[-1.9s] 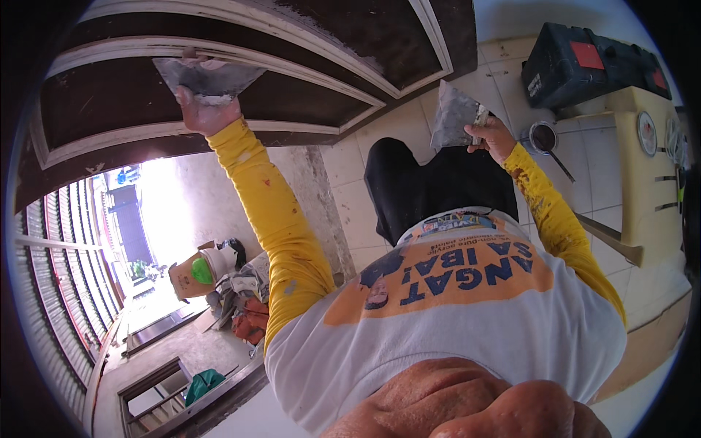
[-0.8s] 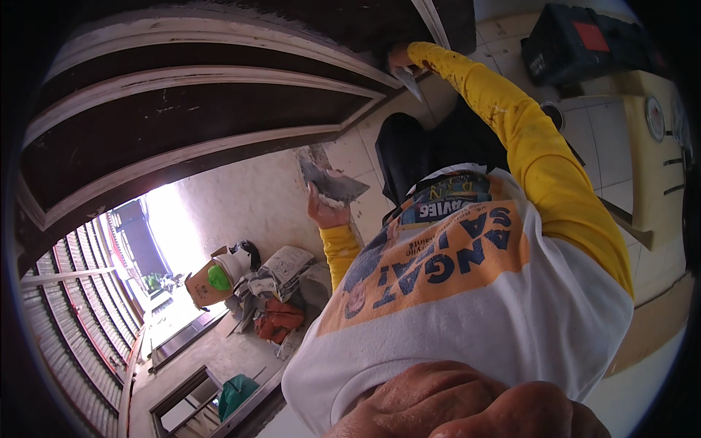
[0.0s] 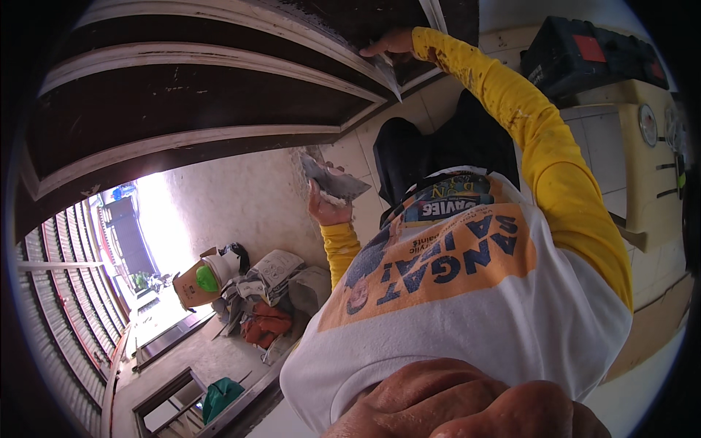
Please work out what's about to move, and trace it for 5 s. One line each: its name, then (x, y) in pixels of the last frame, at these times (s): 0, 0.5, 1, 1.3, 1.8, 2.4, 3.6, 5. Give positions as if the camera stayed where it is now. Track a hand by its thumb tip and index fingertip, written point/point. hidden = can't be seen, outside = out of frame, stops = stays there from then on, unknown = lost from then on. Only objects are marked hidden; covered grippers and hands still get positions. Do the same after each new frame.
wide metal putty scraper: (333, 181) (336, 178) (338, 171) (365, 152) (346, 111) (294, 118) (387, 154) (362, 129)
wide metal putty scraper: (387, 74) (373, 65) (378, 22) (388, 74) (432, 50) (395, 98) (405, 83) (427, 146)
left hand: (309, 183)/(314, 166) (312, 181)/(318, 163) (314, 172)/(322, 156) (341, 147)/(353, 131) (311, 117)/(325, 94) (272, 138)/(268, 108) (359, 130)/(382, 122) (364, 150)/(354, 130)
right hand: (360, 57)/(372, 49) (341, 44)/(354, 33) (396, 1)/outside (436, 96)/(410, 73) (464, 64)/(454, 27) (430, 128)/(403, 116) (424, 85)/(409, 47) (445, 131)/(425, 133)

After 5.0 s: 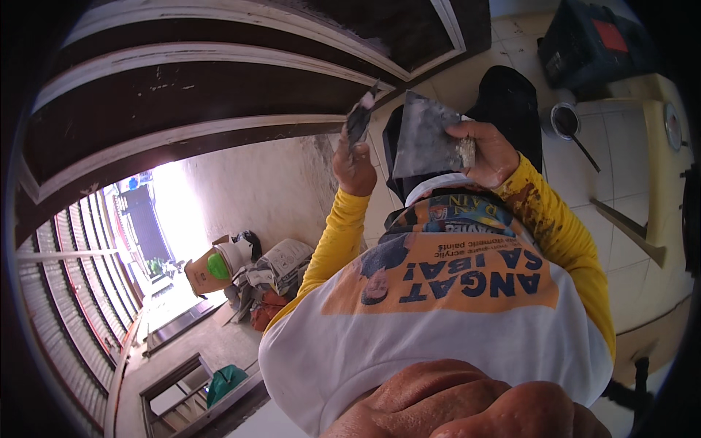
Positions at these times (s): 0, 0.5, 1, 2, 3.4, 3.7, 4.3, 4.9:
wide metal putty scraper: (359, 116) (396, 127) (368, 162) (381, 134) (341, 96) (344, 108) (345, 113) (358, 109)
wide metal putty scraper: (429, 136) (438, 87) (408, 59) (455, 78) (411, 149) (423, 91) (447, 47) (433, 82)
left hand: (360, 139)/(352, 117) (382, 147)/(386, 128) (362, 172)/(358, 161) (350, 127)/(366, 114) (313, 101)/(313, 87) (346, 134)/(335, 101) (322, 116)/(317, 100) (359, 122)/(350, 104)
right hand: (450, 119)/(428, 121) (464, 91)/(446, 90) (409, 69)/(413, 59) (454, 105)/(457, 95) (434, 150)/(433, 127) (447, 86)/(428, 77) (476, 74)/(471, 34) (457, 79)/(438, 71)

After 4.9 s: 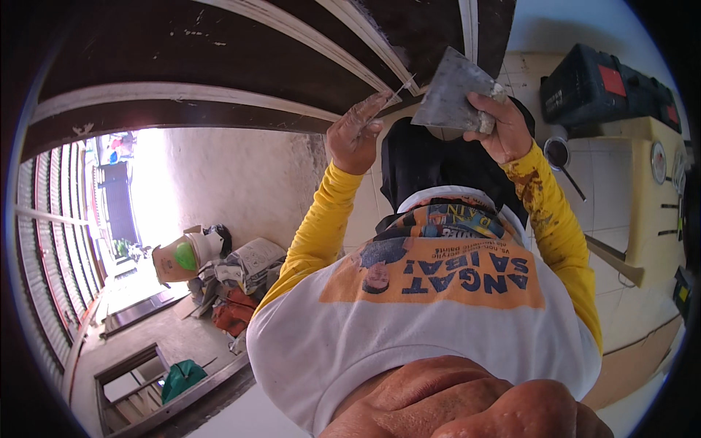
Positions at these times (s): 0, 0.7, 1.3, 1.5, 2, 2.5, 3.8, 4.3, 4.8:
wide metal putty scraper: (386, 104) (363, 153) (363, 166) (364, 165) (361, 177) (384, 135) (360, 80) (386, 112) (353, 184)
wide metal putty scraper: (458, 94) (432, 71) (422, 90) (429, 101) (425, 81) (460, 99) (448, 116) (452, 82) (431, 72)
left hand: (384, 117)/(380, 98) (364, 159)/(361, 148) (358, 177)/(355, 168) (360, 175)/(356, 166) (338, 175)/(348, 167) (363, 133)/(375, 125) (331, 90)/(341, 78) (382, 127)/(384, 108) (354, 187)/(354, 180)
right hand: (480, 95)/(463, 86) (430, 78)/(434, 71) (419, 94)/(417, 81) (429, 108)/(429, 100) (417, 88)/(423, 85) (450, 128)/(452, 115) (460, 128)/(454, 121) (478, 79)/(459, 67) (426, 81)/(432, 77)

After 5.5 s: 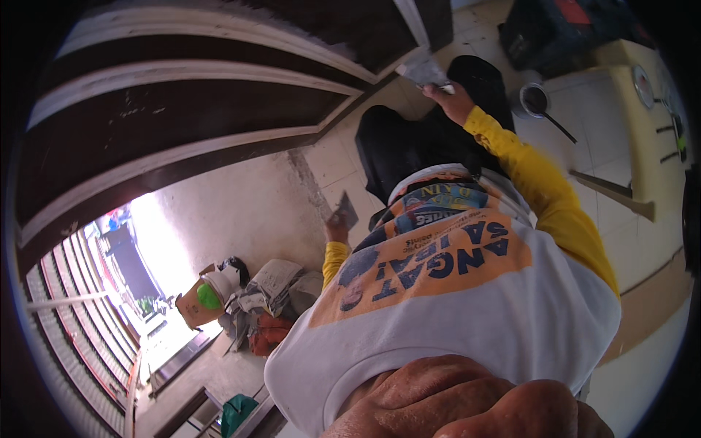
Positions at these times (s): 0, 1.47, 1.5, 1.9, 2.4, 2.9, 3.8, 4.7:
wide metal putty scraper: (345, 211) (405, 136) (405, 136) (412, 130) (408, 129) (450, 99) (516, 47) (514, 49)
wide metal putty scraper: (424, 70) (428, 105) (428, 105) (433, 96) (432, 93) (467, 69) hidden hidden
small open can of putty: (531, 101) (533, 104) (532, 104) (523, 81) stops
long stirring stick: (559, 127) hidden hidden hidden hidden (547, 103) (571, 105) (584, 91)
left hand: (344, 211)/(342, 212) (388, 145)/(395, 130) (387, 147)/(393, 132) (391, 136)/(398, 125) (390, 136)/(399, 128) (424, 95)/(436, 86) (494, 26)/(494, 38) (486, 24)/(494, 32)
right hand: (426, 88)/(421, 84) (544, 121)/(545, 117) (543, 121)/(543, 118) (531, 101)/(530, 100) (529, 98)/(528, 96) (560, 121)/(560, 119) (596, 154)/(596, 141) (594, 144)/(602, 144)

